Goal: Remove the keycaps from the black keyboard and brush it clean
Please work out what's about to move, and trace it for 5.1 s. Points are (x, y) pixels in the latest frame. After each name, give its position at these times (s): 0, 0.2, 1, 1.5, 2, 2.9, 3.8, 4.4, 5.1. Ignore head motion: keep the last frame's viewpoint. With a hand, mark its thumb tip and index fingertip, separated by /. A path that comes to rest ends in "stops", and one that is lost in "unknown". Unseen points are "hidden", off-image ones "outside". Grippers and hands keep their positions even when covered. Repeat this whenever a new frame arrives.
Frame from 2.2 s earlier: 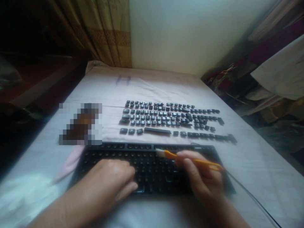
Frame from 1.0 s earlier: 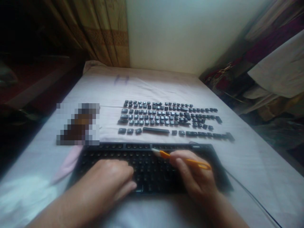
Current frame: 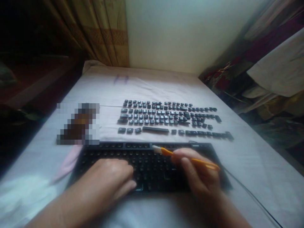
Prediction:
small orange-handled brush: (186, 158) (179, 159) (188, 155) (187, 153) (186, 154) (196, 151) (192, 151) stops
right hand: (182, 159)/(174, 157) (177, 159)/(169, 157) (182, 154)/(178, 156) (182, 152)/(179, 155) (182, 152)/(179, 155) (194, 147)/(188, 150) (188, 148)/(184, 154) (189, 146)/(186, 150) (190, 145)/(186, 150)

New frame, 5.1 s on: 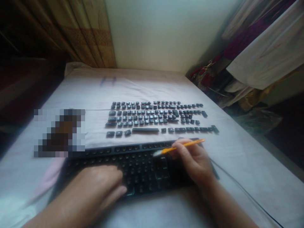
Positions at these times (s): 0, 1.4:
small orange-handled brush: (179, 147) (199, 138)
right hand: (177, 143)/(174, 148) (197, 137)/(192, 140)

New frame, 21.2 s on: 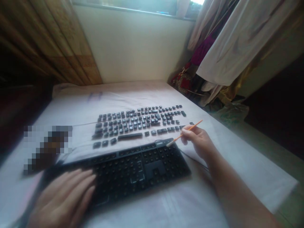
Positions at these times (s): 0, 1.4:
small orange-handled brush: (184, 134) (141, 195)
left hand: (89, 190)/(96, 175) (136, 195)/(141, 197)
right hand: (180, 130)/(183, 134) (133, 190)/(133, 195)

